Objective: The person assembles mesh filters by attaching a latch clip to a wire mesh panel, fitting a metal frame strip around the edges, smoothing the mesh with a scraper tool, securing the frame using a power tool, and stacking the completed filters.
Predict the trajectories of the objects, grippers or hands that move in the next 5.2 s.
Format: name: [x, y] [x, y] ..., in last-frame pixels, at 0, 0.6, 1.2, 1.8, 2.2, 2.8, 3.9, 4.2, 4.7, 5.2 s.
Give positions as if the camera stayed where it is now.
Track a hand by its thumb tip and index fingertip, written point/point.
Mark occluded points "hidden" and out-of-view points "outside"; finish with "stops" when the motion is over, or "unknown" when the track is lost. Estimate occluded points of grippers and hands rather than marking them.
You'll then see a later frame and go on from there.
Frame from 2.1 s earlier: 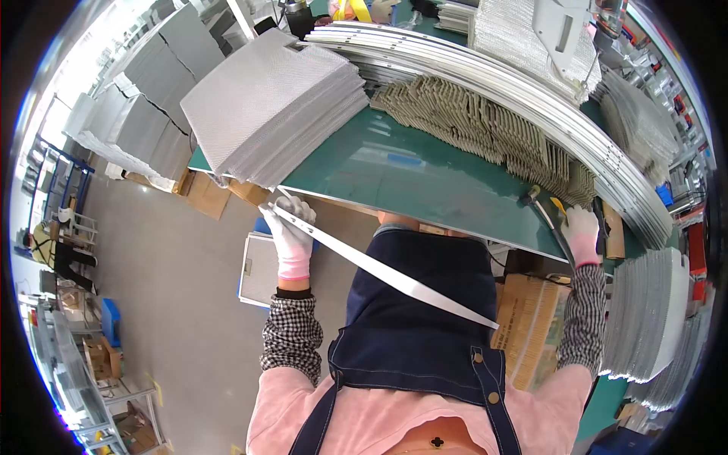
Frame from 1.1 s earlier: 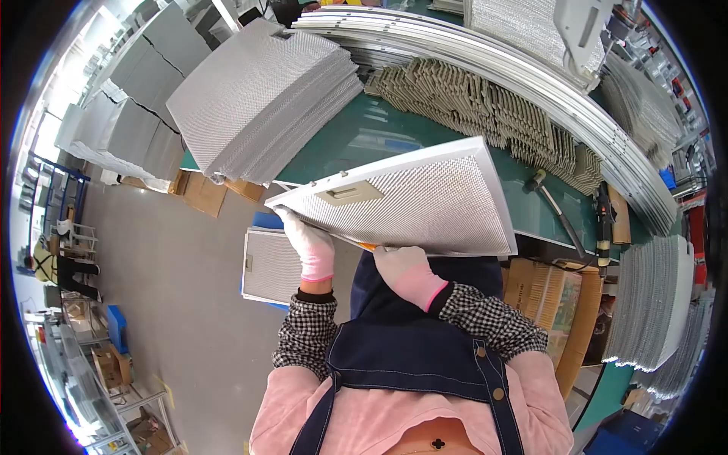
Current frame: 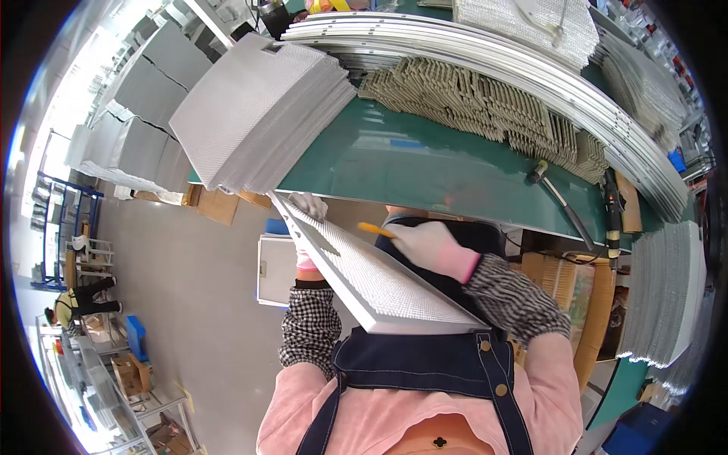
framed metal mesh filter: [375, 279] [395, 255] [441, 243] [406, 266] [438, 228] [440, 194] [444, 225] [455, 211] [465, 179] [472, 148]
orange plastic scraper: [375, 230] [503, 208] [589, 193] [587, 205] hidden hidden [581, 202] stops
left hand: [290, 204]/[303, 210] [280, 200]/[301, 207] [337, 237]/[354, 218] [349, 236]/[342, 213] [360, 247]/[342, 217] [317, 190]/[310, 165] [314, 194]/[334, 177] [325, 189]/[332, 191] [332, 192]/[350, 170] [316, 202]/[343, 178]
right hand: [396, 242]/[391, 232] [405, 264]/[401, 258] [597, 209]/[597, 199] [595, 237]/[572, 208] [605, 248]/[580, 189] [613, 266]/[596, 225] [644, 275]/[617, 246] [655, 275]/[620, 255] [627, 236]/[631, 226] [612, 225]/[644, 212]

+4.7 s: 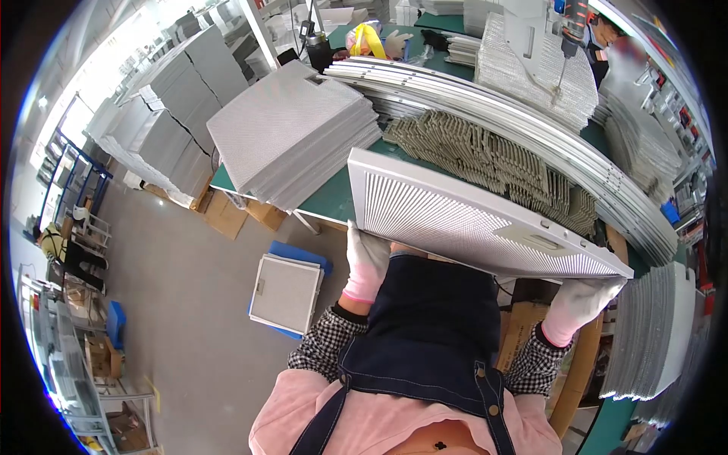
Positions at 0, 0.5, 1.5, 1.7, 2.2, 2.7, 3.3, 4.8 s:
framed metal mesh filter: [466, 227] [470, 201] [235, 289] [271, 301] [285, 293] [286, 284] stops
notched wire mesh sheet: [279, 117] [279, 117] [279, 117] [279, 117] [279, 117] [279, 117] [279, 117] [390, 137]
left hand: [353, 219]/[372, 203] [338, 225]/[364, 208] [225, 340]/[231, 337] [256, 341]/[265, 343] [275, 326]/[282, 335] [225, 216]/[201, 211] [353, 113]/[354, 88] [256, 73]/[286, 60]
right hand: [603, 265]/[607, 259] [593, 263]/[622, 250] [434, 214]/[432, 202] [426, 236]/[420, 228] [400, 250]/[396, 251] [419, 293]/[415, 285] [573, 186]/[572, 179] [584, 70]/[585, 70]

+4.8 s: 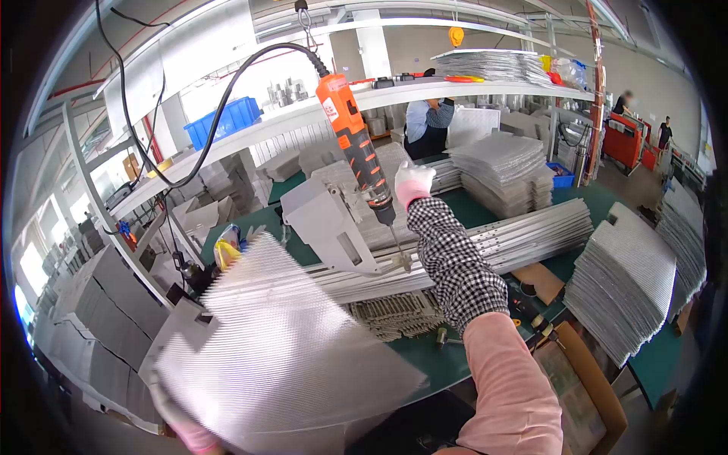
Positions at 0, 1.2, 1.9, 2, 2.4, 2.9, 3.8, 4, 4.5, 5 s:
notched wire mesh sheet: [279, 353] [386, 390] [393, 397] [394, 396] [394, 398] [381, 406] [389, 392] stops
notched wire mesh sheet: [370, 182] [390, 181] [425, 174] [446, 172] [435, 317] [392, 409] [390, 393] stops
notched wire mesh sheet: [639, 253] [639, 253] [639, 253] [639, 253] [639, 253] [639, 253] [639, 253] [639, 253] [643, 216] [628, 248]
left hand: [150, 369]/[164, 348] [292, 377]/[308, 365] [313, 379]/[319, 364] [312, 379]/[318, 364] [310, 382]/[313, 364] [289, 376]/[307, 368] [297, 377]/[302, 367] [297, 377]/[303, 369] [302, 372]/[308, 363] [302, 378]/[309, 365]
right hand: [407, 172]/[409, 169] [420, 192]/[435, 170] [481, 181]/[484, 157] [513, 188]/[512, 168] [496, 339]/[492, 321] [454, 384]/[446, 374] [621, 269]/[627, 244] [628, 276]/[634, 247] [648, 250]/[649, 241] [632, 265]/[635, 240]

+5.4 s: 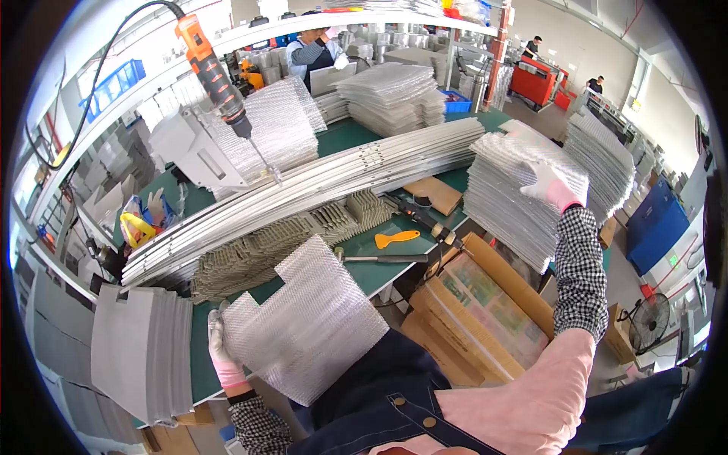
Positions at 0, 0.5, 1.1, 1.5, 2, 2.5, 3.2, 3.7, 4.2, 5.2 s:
notched wire mesh sheet: [305, 323] [302, 324] [300, 339] [302, 339] [298, 339] [304, 341] [314, 346] [317, 352] [312, 353] [315, 346]
notched wire mesh sheet: [529, 157] [566, 76] [308, 344] [306, 342] [301, 341] [304, 341] [314, 346] [317, 352] [311, 353] [315, 346]
beige latch clip: hidden hidden hidden hidden hidden hidden [317, 221] [279, 286] [281, 305] [286, 298]
left hand: [214, 323]/[218, 310] [217, 322]/[220, 309] [214, 329]/[218, 306] [206, 328]/[218, 317] [206, 331]/[210, 314] [221, 354]/[220, 346] [241, 338]/[241, 331] [244, 346]/[245, 338] [264, 321]/[246, 301] [267, 309]/[260, 297]
right hand: [525, 192]/[529, 162] [595, 136]/[599, 110] [355, 293]/[346, 289] [357, 292]/[349, 288] [354, 300]/[350, 265] [372, 341]/[365, 330] [321, 236]/[315, 222] [287, 281]/[293, 282] [287, 298]/[290, 294] [314, 288]/[300, 282]

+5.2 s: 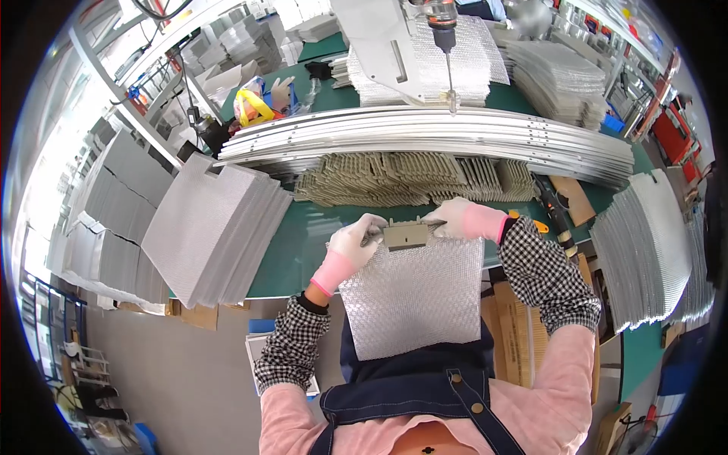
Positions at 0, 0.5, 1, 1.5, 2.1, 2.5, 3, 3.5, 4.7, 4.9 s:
notched wire mesh sheet: [412, 296] [416, 300] [417, 296] [414, 300] [412, 301] [411, 283] [408, 288] [404, 300] [401, 317] [402, 315]
notched wire mesh sheet: [412, 296] [416, 300] [417, 296] [414, 300] [412, 301] [411, 283] [408, 288] [404, 300] [401, 317] [402, 315]
beige latch clip: [406, 234] [420, 242] [411, 236] [402, 244] [405, 248] [403, 235] [404, 233] [416, 251] [410, 274] [409, 279]
long aluminum frame strip: hidden hidden hidden hidden hidden [431, 113] [401, 109] [370, 224] [371, 269] [402, 262]
left hand: [382, 238]/[380, 223] [411, 259]/[413, 237] [392, 250]/[382, 231] [386, 253]/[380, 240] [389, 259]/[389, 247] [337, 215]/[340, 209] [326, 235]/[338, 230] [344, 259]/[345, 250] [341, 297]/[333, 284] [331, 300]/[319, 286]
right hand: [439, 237]/[425, 224] [434, 251]/[435, 239] [441, 236]/[436, 226] [423, 244]/[406, 236] [426, 261]/[415, 243] [498, 133]/[495, 119] [519, 128]/[515, 118] [396, 224]/[404, 215] [391, 282]/[390, 265] [444, 264]/[444, 253]

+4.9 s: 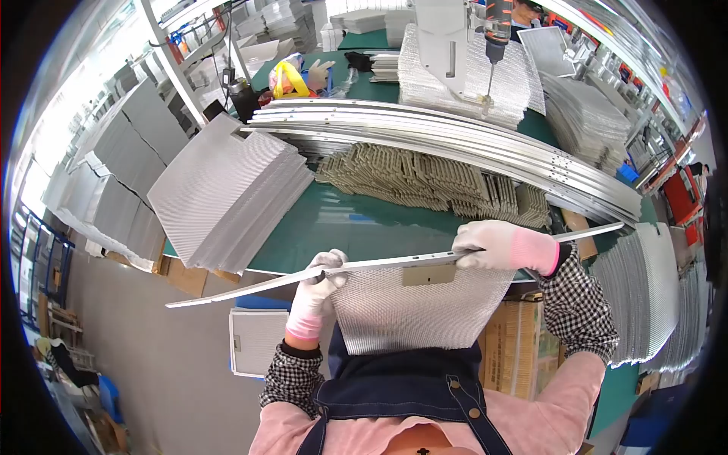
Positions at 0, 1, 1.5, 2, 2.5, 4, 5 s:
notched wire mesh sheet: [415, 309] [420, 294] [407, 286] [394, 284] [403, 283] [435, 275] [418, 285]
notched wire mesh sheet: [415, 309] [420, 294] [407, 286] [394, 284] [403, 283] [435, 275] [418, 285]
beige latch clip: [428, 275] [417, 251] [381, 258] [363, 254] [373, 255] [460, 222] [427, 217]
long aluminum frame strip: [421, 259] [415, 241] [387, 242] [369, 235] [380, 237] [458, 208] [425, 202]
left hand: [347, 283]/[336, 267] [359, 256]/[353, 230] [334, 265]/[323, 262] [318, 266]/[310, 266] [328, 265]/[318, 261] [361, 293]/[359, 297] [342, 345]/[344, 340]
right hand: [463, 267]/[463, 257] [474, 247]/[485, 237] [465, 243]/[466, 233] [454, 217]/[450, 201] [468, 223]/[469, 216] [496, 306]/[490, 300] [480, 349]/[472, 347]

